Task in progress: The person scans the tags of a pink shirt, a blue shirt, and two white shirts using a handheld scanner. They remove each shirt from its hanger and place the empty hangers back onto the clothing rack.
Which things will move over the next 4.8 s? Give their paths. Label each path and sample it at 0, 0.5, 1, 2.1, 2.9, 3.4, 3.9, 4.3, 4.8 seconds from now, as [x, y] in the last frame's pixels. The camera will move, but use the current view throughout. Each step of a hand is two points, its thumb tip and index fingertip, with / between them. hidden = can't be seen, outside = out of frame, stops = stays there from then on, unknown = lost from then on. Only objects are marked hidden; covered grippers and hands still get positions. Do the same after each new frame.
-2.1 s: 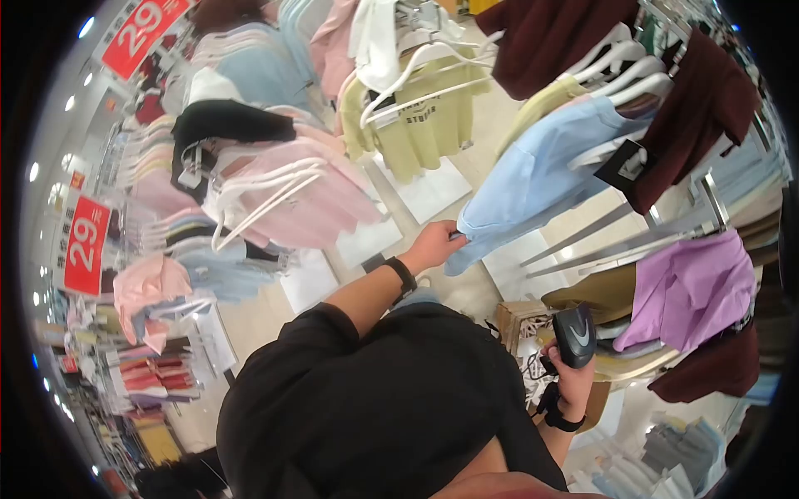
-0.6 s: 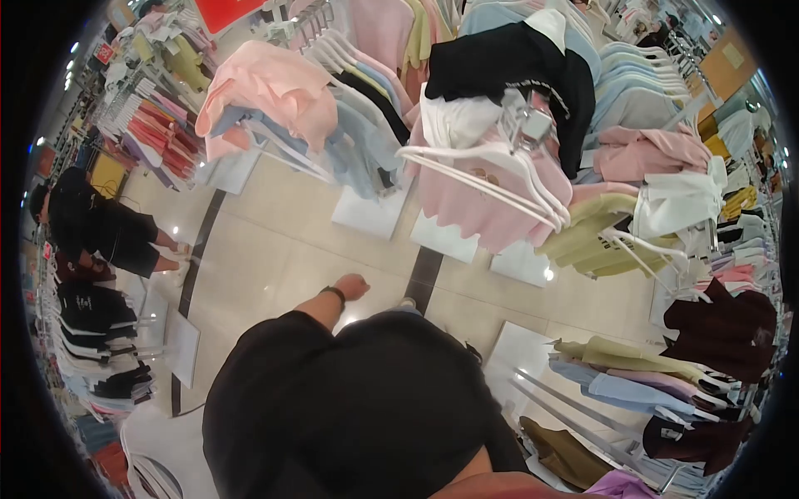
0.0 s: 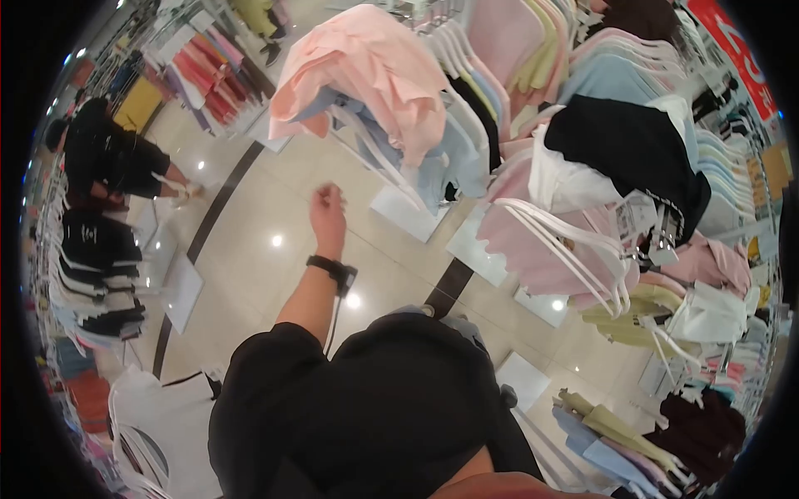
black handheld barcode scanner: hidden [539, 319] [521, 289] [373, 142] [459, 126] [477, 360] [437, 351] [502, 350] [444, 382]
light pink T-shirt: [365, 72] [374, 74] [374, 79] [407, 93] [463, 97] [462, 277] [431, 308] [449, 270] [396, 277]
left hand: [335, 189]/[334, 187] [321, 83]/[307, 62] [331, 101]/[303, 62] [300, 61]/[307, 53] [242, 43]/[244, 14] [301, 214]/[321, 200] [361, 234]/[390, 241] [365, 219]/[395, 190] [412, 332]/[432, 288]
right hand: [501, 392]/[502, 396] [527, 337]/[531, 339] [510, 316]/[514, 291] [339, 182]/[367, 120] [402, 154]/[440, 101] [421, 350]/[539, 312] [383, 342]/[435, 286] [453, 357]/[489, 317] [419, 403]/[440, 326]

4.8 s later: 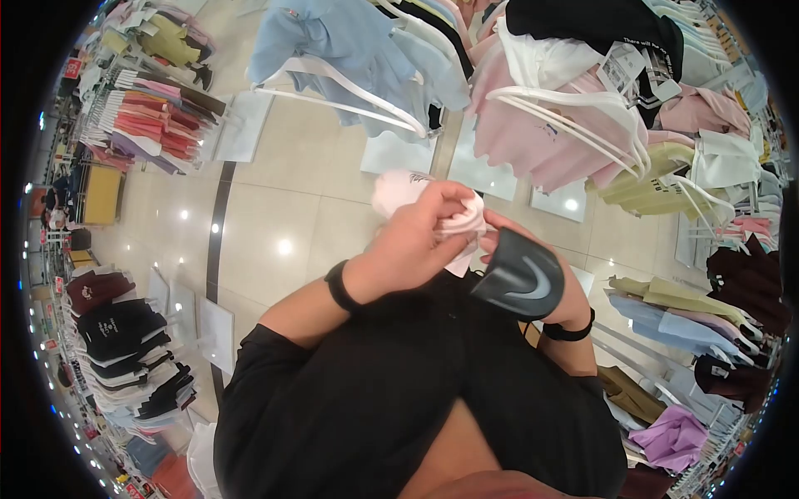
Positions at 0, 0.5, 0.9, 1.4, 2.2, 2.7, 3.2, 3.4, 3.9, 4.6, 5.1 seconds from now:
black handheld barcode scanner: [519, 276] [498, 237] [532, 233] [583, 228] [514, 270] [493, 259] [566, 251] [546, 309] [521, 300] [412, 175] [365, 124]
light pink T-shirt: [418, 203] [454, 250] [466, 244] [449, 210] [380, 207] [443, 212] [457, 241] [455, 278] [439, 272] [316, 206] [263, 165]
left hand: [462, 240]/[466, 185] [432, 255]/[437, 191] [431, 240]/[427, 204] [365, 171]/[367, 167] [446, 219]/[464, 210] [444, 216]/[454, 216] [416, 227]/[425, 212] [438, 230]/[446, 210] [409, 265]/[408, 256] [291, 193]/[299, 184] [260, 158]/[266, 156]
right hand: [505, 307]/[489, 219] [475, 275]/[468, 218] [502, 276]/[489, 221] [549, 261]/[550, 212] [489, 290]/[470, 244] [466, 293]/[455, 228] [529, 282]/[520, 256] [499, 317]/[503, 311] [489, 324]/[476, 295] [406, 202]/[393, 145] [363, 147]/[365, 102]

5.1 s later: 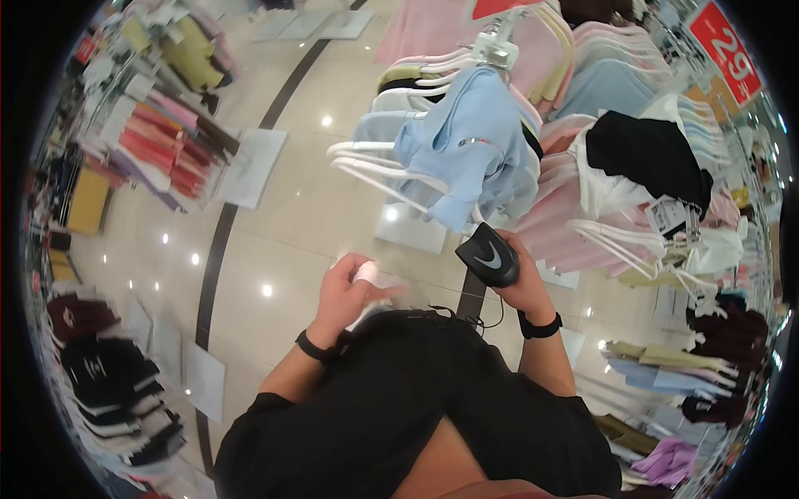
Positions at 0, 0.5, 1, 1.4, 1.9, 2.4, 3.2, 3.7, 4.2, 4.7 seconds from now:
black handheld barcode scanner: [488, 256] [520, 277] [565, 312] [579, 322] [579, 327] [592, 336] [603, 291] [526, 257] [555, 266] [569, 270]
light pink T-shirt: [375, 281] [394, 270] [401, 256] [433, 276] [485, 293] [542, 297] [524, 287] [517, 312] [504, 296] [511, 285]
white plastic hanger: [406, 187] [467, 222] [479, 247] [477, 269] [494, 266] [505, 276] [501, 299] [523, 372] [464, 291] [456, 286]
left hand: [370, 272]/[376, 270] [368, 243]/[376, 234] [368, 211]/[373, 207] [413, 237]/[414, 230] [463, 253]/[467, 239] [526, 269]/[527, 243] [516, 308]/[511, 283] [535, 367]/[543, 343] [450, 298]/[454, 276] [460, 289]/[464, 270]
right hand: [484, 277]/[490, 234] [499, 294]/[519, 255] [550, 331]/[571, 297] [571, 337]/[581, 308] [569, 338]/[571, 315] [568, 341]/[578, 312] [584, 308]/[586, 287] [513, 288]/[517, 268] [544, 292]/[542, 282] [551, 297]/[551, 282]

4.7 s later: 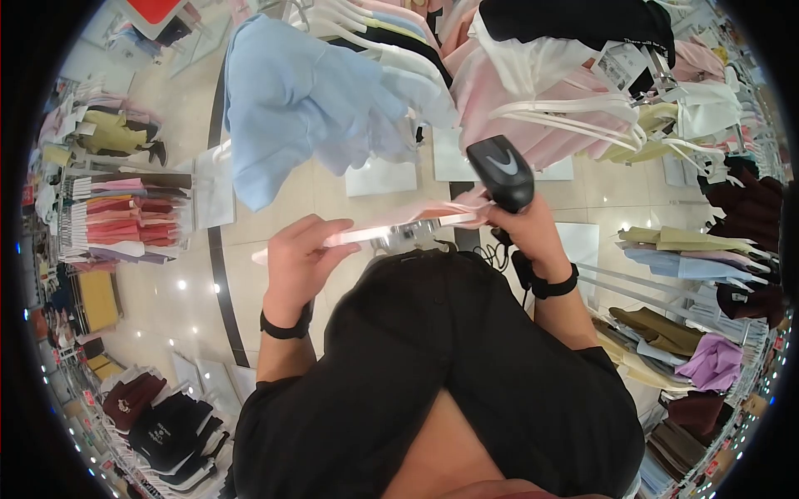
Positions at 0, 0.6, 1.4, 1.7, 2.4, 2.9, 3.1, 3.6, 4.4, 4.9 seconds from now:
black handheld barcode scanner: [501, 172] [493, 234] [489, 232] [487, 236] [504, 250] [506, 249] [502, 248] [486, 225] [550, 211] [511, 149]
light pink T-shirt: [418, 217] [397, 223] [399, 219] [393, 217] [393, 224] [414, 224] [424, 228] [387, 232] [464, 189] [425, 154]
light blue T-shirt: [293, 102] [293, 102] [293, 102] [293, 102] [278, 102] [276, 175] [276, 236] [235, 263] [290, 173] [263, 212]
white plastic hanger: [387, 231] [370, 216] [384, 197] [378, 203] [411, 211] [417, 210] [418, 218] [385, 211] [472, 162] [411, 106]
white plastic hanger: [225, 152] [225, 152] [225, 152] [225, 152] [225, 152] [225, 152] [225, 152] [225, 152] [321, 126] [313, 145]
left hand: [351, 245]/[345, 224] [317, 240]/[312, 219] [315, 236]/[302, 212] [302, 231]/[257, 191] [230, 121]/[226, 105] [236, 172]/[232, 140] [230, 229]/[234, 213] [182, 247]/[186, 242] [267, 136]/[267, 123] [262, 151]/[263, 130]
right hand: [486, 213]/[483, 193] [487, 253]/[476, 212] [472, 249]/[466, 214] [471, 252]/[465, 218] [491, 259]/[487, 231] [490, 266]/[487, 230] [490, 263]/[486, 229] [479, 247]/[469, 210] [542, 230]/[547, 197] [500, 174]/[502, 137]

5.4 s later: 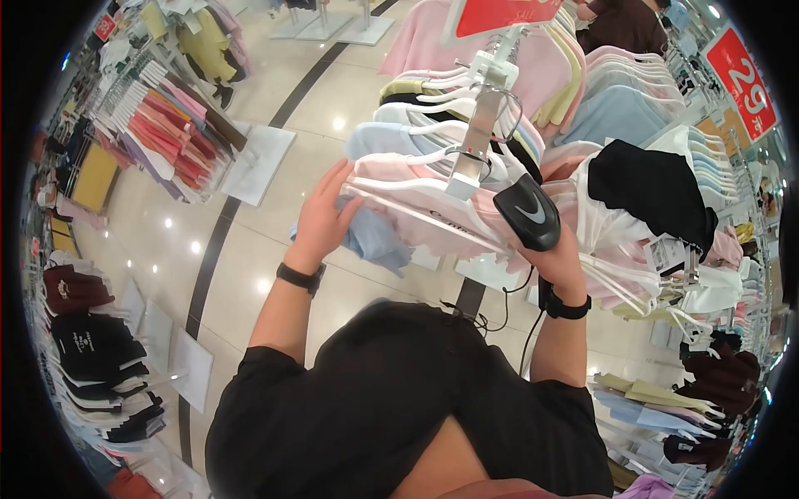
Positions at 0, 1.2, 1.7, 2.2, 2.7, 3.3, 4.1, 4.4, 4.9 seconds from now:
black handheld barcode scanner: [528, 212] [561, 344] [565, 365] [591, 347] [612, 356] [614, 384] [506, 373] [537, 349] [555, 334]
light blue T-shirt: [372, 240] [438, 308] [517, 327] [523, 355] [530, 339] [545, 320] [564, 336] [485, 342] [473, 366]
white plastic hanger: [431, 162] [448, 166] stops
left hand: [357, 200]/[353, 168] [429, 303]/[436, 290] [507, 319]/[511, 311] [505, 350]/[507, 338] [446, 323]/[453, 306] [541, 326]/[545, 302] [637, 445]/[670, 386] [469, 385]/[483, 338] [457, 375]/[440, 308]
right hand: [517, 246]/[526, 207] [543, 362]/[547, 344] [556, 385]/[551, 360] [563, 371]/[578, 333] [586, 377]/[597, 348] [591, 403]/[598, 363] [506, 391]/[510, 347] [525, 375]/[527, 343] [539, 369]/[534, 332]

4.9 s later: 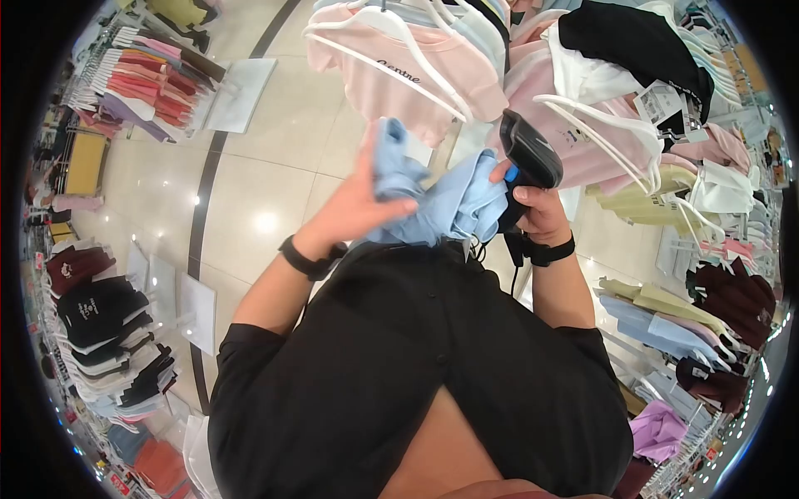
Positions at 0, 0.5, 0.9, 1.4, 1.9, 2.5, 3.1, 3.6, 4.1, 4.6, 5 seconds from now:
black handheld barcode scanner: [529, 151] [471, 178] [446, 198] [402, 212] [403, 220] [439, 197] [438, 174] [433, 96] [478, 103] [514, 212] [490, 221]
light blue T-shirt: [434, 197] [377, 173] [337, 134] [299, 117] [295, 120] [313, 147] [309, 180] [308, 202] [295, 191] [273, 157] [265, 147]
white plastic hanger: [390, 50] [390, 50] [390, 50] [390, 50] [390, 50] [390, 50] [390, 50] [369, 37] [400, 25] [391, 112] [346, 140]
left hand: [412, 201]/[386, 126] [376, 151]/[390, 147] [315, 114]/[341, 110] [272, 103]/[300, 90] [269, 110]/[293, 99] [305, 155]/[306, 142] [288, 184]/[307, 164] [299, 205]/[303, 195] [284, 184]/[287, 175] [256, 123]/[265, 129] [262, 111]/[266, 111]
right hand: [517, 196]/[504, 152] [440, 216]/[455, 156] [419, 230]/[428, 194] [397, 248]/[399, 225] [395, 261]/[399, 228] [412, 230]/[425, 202] [424, 199]/[426, 161] [430, 122]/[443, 74] [449, 122]/[470, 97] [476, 222]/[492, 189] [458, 233]/[472, 194]

